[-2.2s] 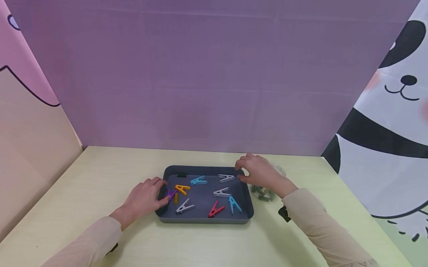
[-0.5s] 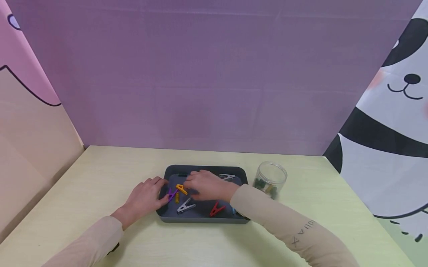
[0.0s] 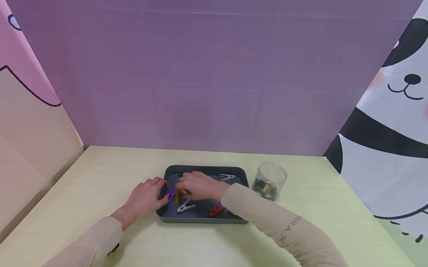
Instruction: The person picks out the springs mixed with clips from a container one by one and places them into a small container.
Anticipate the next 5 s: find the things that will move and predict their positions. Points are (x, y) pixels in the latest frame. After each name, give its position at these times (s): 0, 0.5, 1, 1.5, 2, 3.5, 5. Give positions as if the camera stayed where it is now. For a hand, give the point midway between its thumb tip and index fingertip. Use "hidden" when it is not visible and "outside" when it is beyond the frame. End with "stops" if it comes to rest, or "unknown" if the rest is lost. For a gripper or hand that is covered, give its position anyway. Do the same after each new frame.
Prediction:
yellow spring: (177, 197) (177, 197) (177, 199) (178, 199) (178, 199) (207, 186) hidden
right hand: (191, 193) (189, 194) (188, 195) (188, 196) (188, 195) (218, 185) unknown

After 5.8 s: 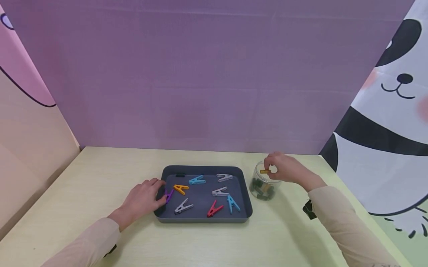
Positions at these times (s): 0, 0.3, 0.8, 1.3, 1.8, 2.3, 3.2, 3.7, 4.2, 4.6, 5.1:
right hand: (274, 172) (273, 172) (273, 172) (269, 167) (250, 165) (228, 169) (200, 172) (193, 173) (190, 177) stops

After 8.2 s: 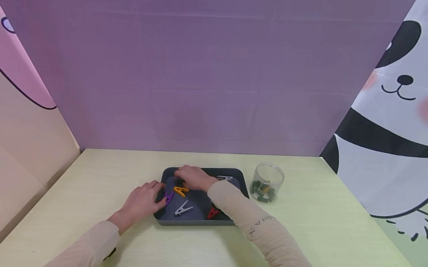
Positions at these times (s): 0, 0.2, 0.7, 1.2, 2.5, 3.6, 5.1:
black spring: (180, 181) (180, 182) (181, 182) (186, 184) (221, 176) (260, 167) hidden
right hand: (189, 181) (190, 181) (191, 180) (195, 182) (229, 175) (266, 166) unknown

